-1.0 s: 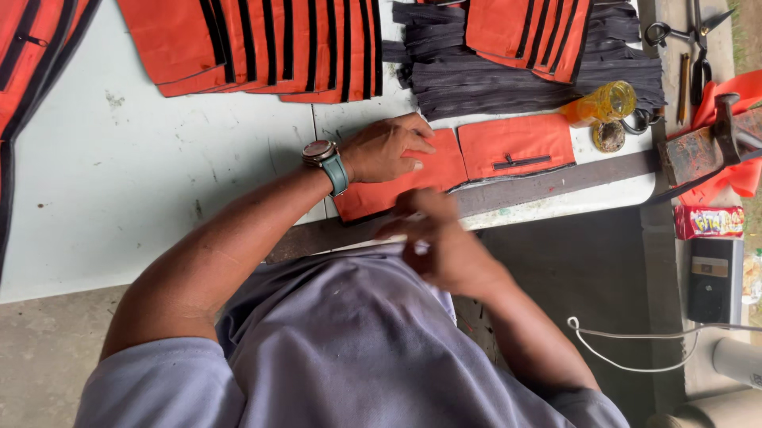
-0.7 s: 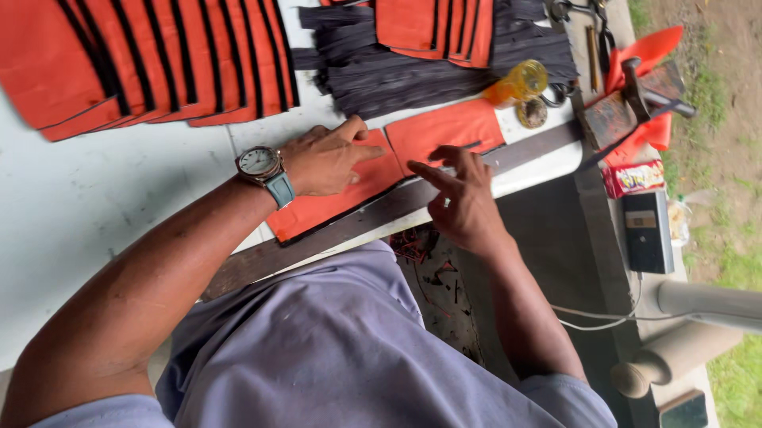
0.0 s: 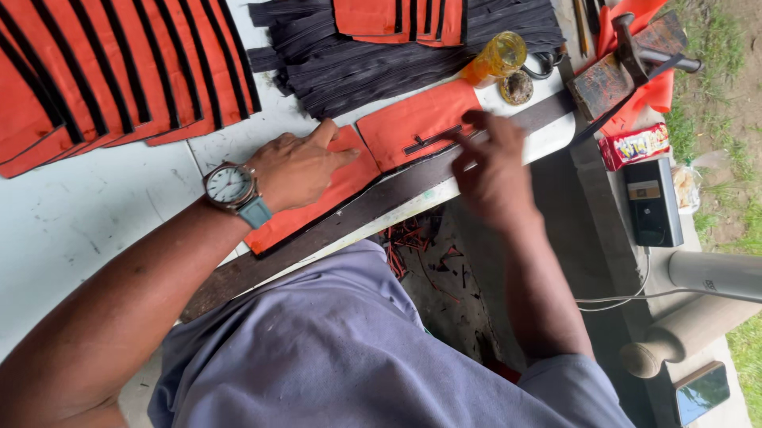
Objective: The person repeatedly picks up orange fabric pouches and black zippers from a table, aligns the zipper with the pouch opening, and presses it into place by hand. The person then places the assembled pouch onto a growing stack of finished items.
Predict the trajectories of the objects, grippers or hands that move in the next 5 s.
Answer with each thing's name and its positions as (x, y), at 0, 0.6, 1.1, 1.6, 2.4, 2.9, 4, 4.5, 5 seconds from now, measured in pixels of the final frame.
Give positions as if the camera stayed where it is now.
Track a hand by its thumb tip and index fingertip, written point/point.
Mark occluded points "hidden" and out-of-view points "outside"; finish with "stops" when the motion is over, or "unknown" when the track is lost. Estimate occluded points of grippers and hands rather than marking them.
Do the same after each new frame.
orange fabric pouch with black zipper: (367, 157) (376, 155) (361, 151) (364, 149) outside outside outside stops
left hand: (318, 180)/(352, 156) (394, 149)/(413, 129) (404, 142)/(407, 130) (404, 141)/(398, 98) outside outside unknown
right hand: (455, 170)/(436, 143) (522, 113)/(517, 88) (525, 105)/(518, 76) (536, 144)/(536, 110) (489, 125)/(528, 98) (487, 137)/(521, 110) (516, 90)/(533, 46) (482, 92)/(480, 66) (487, 90)/(477, 60)

